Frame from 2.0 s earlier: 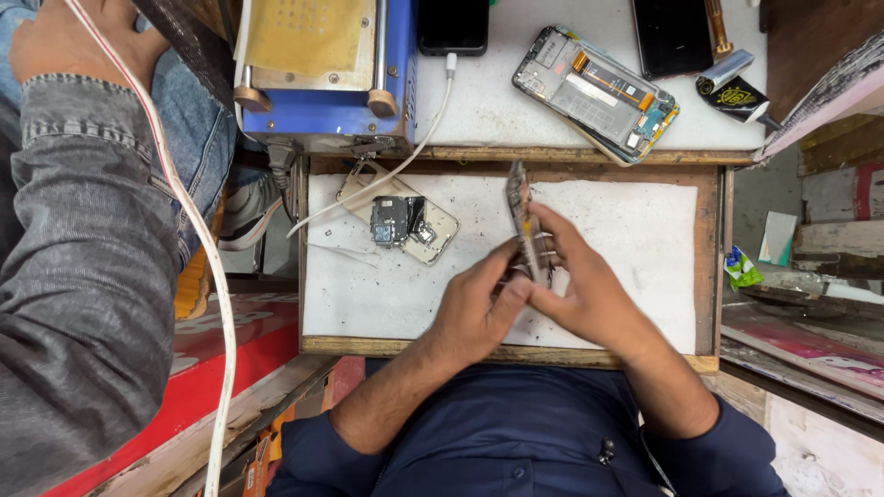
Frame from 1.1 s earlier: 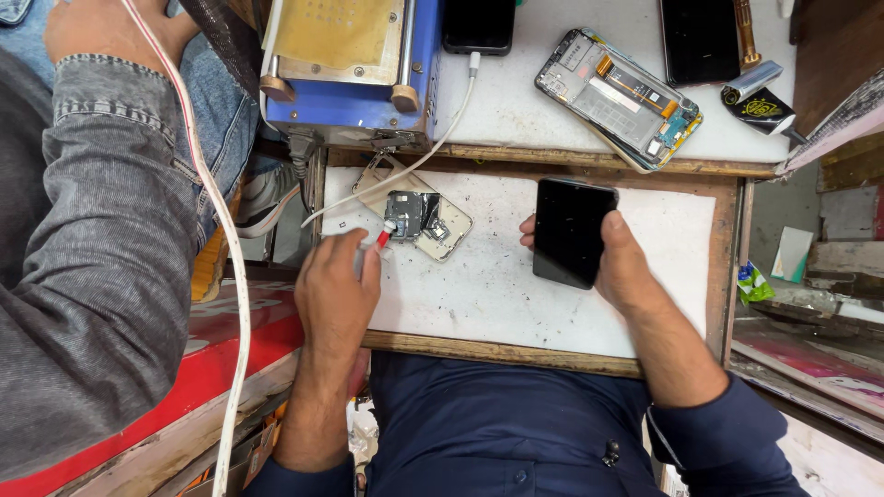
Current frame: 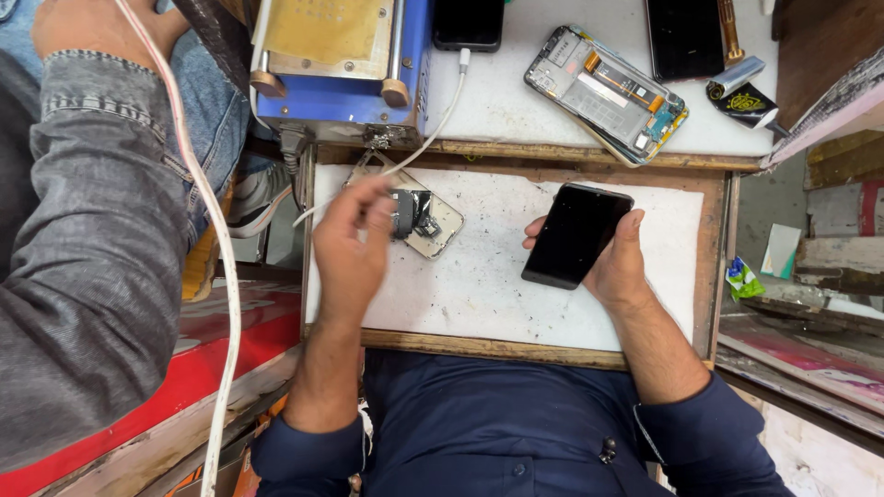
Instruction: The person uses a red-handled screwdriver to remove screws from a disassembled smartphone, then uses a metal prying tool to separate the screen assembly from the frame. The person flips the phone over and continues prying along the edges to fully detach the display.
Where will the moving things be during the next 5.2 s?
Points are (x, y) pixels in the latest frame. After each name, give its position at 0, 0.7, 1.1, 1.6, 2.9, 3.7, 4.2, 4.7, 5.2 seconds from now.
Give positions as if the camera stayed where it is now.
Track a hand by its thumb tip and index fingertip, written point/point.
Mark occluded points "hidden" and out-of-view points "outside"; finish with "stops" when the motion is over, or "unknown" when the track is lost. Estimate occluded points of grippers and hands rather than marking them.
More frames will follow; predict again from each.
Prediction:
black smartphone with exposed back: (576, 235) (569, 238) (568, 238) (566, 238) (556, 261) (564, 254) (565, 255) (563, 243) (563, 246)
thin metal prying blade: hidden (543, 202) (542, 202) (534, 227) (538, 268) (537, 264) (537, 261) hidden hidden
left hand: (390, 200)/(391, 179) (537, 200)/(541, 185) (536, 199)/(541, 184) (522, 231)/(530, 219) (530, 277)/(526, 265) (530, 266)/(529, 260) (529, 263)/(527, 254) (539, 265)/(546, 253) (537, 263)/(539, 251)
right hand: (645, 214)/(554, 202) (631, 216)/(551, 201) (629, 219)/(555, 202) (555, 245)/(549, 194) (534, 264)/(579, 252) (563, 282)/(602, 238) (603, 257)/(614, 240) (599, 245)/(604, 227) (591, 249)/(600, 234)

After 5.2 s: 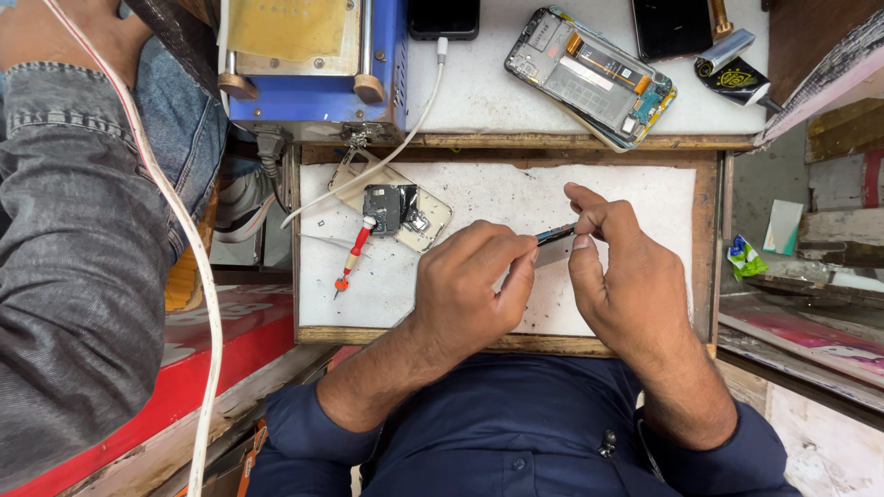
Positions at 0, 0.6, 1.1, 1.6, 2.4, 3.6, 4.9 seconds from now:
black smartphone with exposed back: (554, 237) (549, 242) (547, 245) (537, 255) (515, 260) (557, 251) (581, 268)
left hand: (528, 256)/(529, 244) (523, 257)/(527, 254) (525, 269)/(531, 258) (506, 273)/(509, 267) (464, 298)/(473, 286) (513, 283)/(517, 275) (551, 314)/(546, 311)
right hand: (583, 238)/(592, 223) (574, 250)/(580, 234) (572, 255)/(580, 238) (560, 265)/(566, 243) (545, 266)/(547, 251) (570, 247)/(597, 240) (589, 296)/(623, 230)

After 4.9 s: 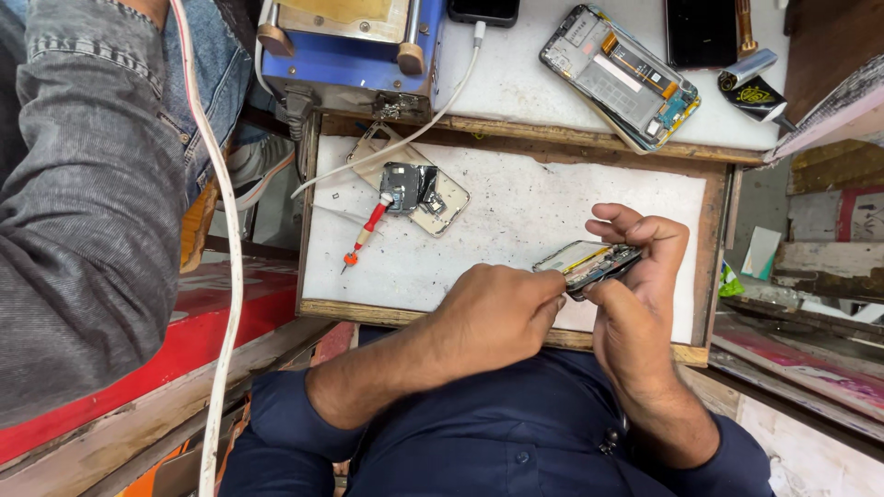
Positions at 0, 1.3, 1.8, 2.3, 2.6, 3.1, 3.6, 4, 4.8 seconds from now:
black smartphone with exposed back: (588, 264) (593, 258) (591, 258) (593, 255) (594, 251) (597, 251) (592, 248) (592, 210) (594, 215)
thin metal prying blade: (568, 280) hidden hidden hidden hidden hidden (555, 268) (555, 257) (554, 234)
left hand: (554, 306)/(550, 303) (551, 306)/(556, 291) (549, 306)/(550, 293) (553, 299)/(554, 289) (550, 293)/(551, 282) (550, 291)/(550, 285) (545, 285)/(549, 280) (533, 250)/(540, 239) (527, 257)/(545, 230)
right hand: (593, 292)/(634, 229) (603, 281)/(637, 219) (604, 283)/(634, 218) (607, 275)/(634, 208) (606, 266)/(633, 202) (602, 259)/(633, 206) (599, 252)/(621, 205) (597, 211)/(626, 156) (606, 213)/(631, 162)

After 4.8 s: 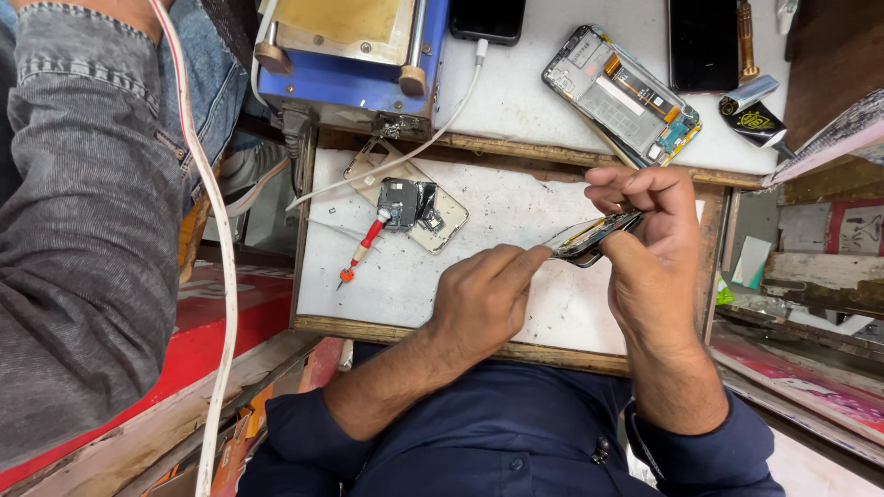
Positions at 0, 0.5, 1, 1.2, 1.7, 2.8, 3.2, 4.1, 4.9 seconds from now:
black smartphone with exposed back: (593, 236) (592, 234) (596, 227) (596, 228) (594, 232) (591, 235) (592, 233) (589, 232) (570, 248)
thin metal prying blade: (552, 253) hidden hidden hidden hidden (552, 246) (548, 249) (549, 244) (519, 272)
left hand: (525, 275)/(543, 249) (543, 270)/(546, 251) (539, 269)/(539, 260) (544, 269)/(541, 263) (541, 271)/(539, 266) (540, 266)/(538, 265) (546, 261)/(533, 259) (527, 265)/(535, 253) (503, 285)/(505, 274)
right hand: (605, 234)/(631, 185) (608, 227)/(632, 181) (609, 223)/(627, 174) (609, 225)/(624, 174) (611, 229)/(623, 177) (610, 233)/(624, 181) (615, 229)/(631, 179) (606, 227)/(620, 179) (587, 254)/(614, 194)

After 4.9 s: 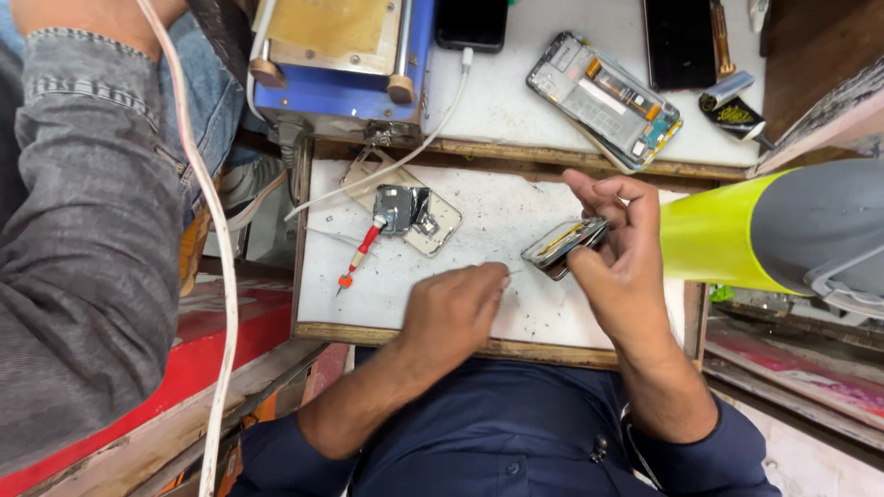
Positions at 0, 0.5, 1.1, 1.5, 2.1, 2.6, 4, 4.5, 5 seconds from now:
black smartphone with exposed back: (564, 246) (553, 249) (541, 239) (574, 237) (559, 249) (562, 235) (581, 224) (592, 241) (598, 238)
thin metal prying blade: (515, 272) (424, 214) (498, 229) (566, 241) (536, 248) hidden hidden hidden hidden
left hand: (500, 285)/(501, 274) (415, 231)/(411, 217) (486, 235)/(492, 225) (544, 245)/(558, 228) (520, 255)/(526, 239) (519, 245)/(532, 228) (542, 237)/(541, 227) (546, 263)/(552, 245) (563, 270)/(571, 253)
right hand: (580, 251)/(603, 191) (573, 253)/(579, 204) (561, 228)/(546, 190) (576, 222)/(562, 201) (595, 240)/(561, 233) (594, 217)/(561, 208) (566, 220)/(581, 216) (613, 235)/(618, 234) (604, 236)/(609, 240)

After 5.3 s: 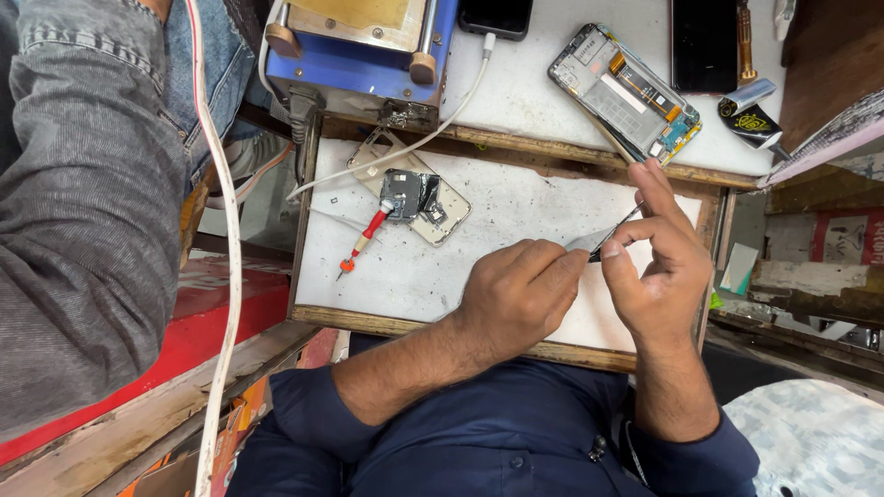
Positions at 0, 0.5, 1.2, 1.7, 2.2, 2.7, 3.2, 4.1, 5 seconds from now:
black smartphone with exposed back: (605, 237) (602, 228) (601, 228) (602, 228) (588, 221) (594, 239) (596, 229) stops
thin metal prying blade: hidden hidden hidden hidden hidden (528, 256) (565, 254) hidden (550, 267)
left hand: (571, 272)/(580, 254) (561, 270)/(570, 249) (566, 269)/(569, 254) (565, 276)/(567, 261) (551, 274)/(551, 264) (514, 270)/(514, 255) (556, 266)/(560, 248) (559, 273)/(556, 268) (546, 276)/(537, 274)
right hand: (607, 239)/(609, 240) (597, 235)/(600, 237) (600, 238)/(601, 236) (608, 234)/(607, 232) (571, 235)/(586, 230) (611, 238)/(617, 222) (603, 236)/(607, 220) (589, 236)/(595, 217) (599, 231)/(600, 206)

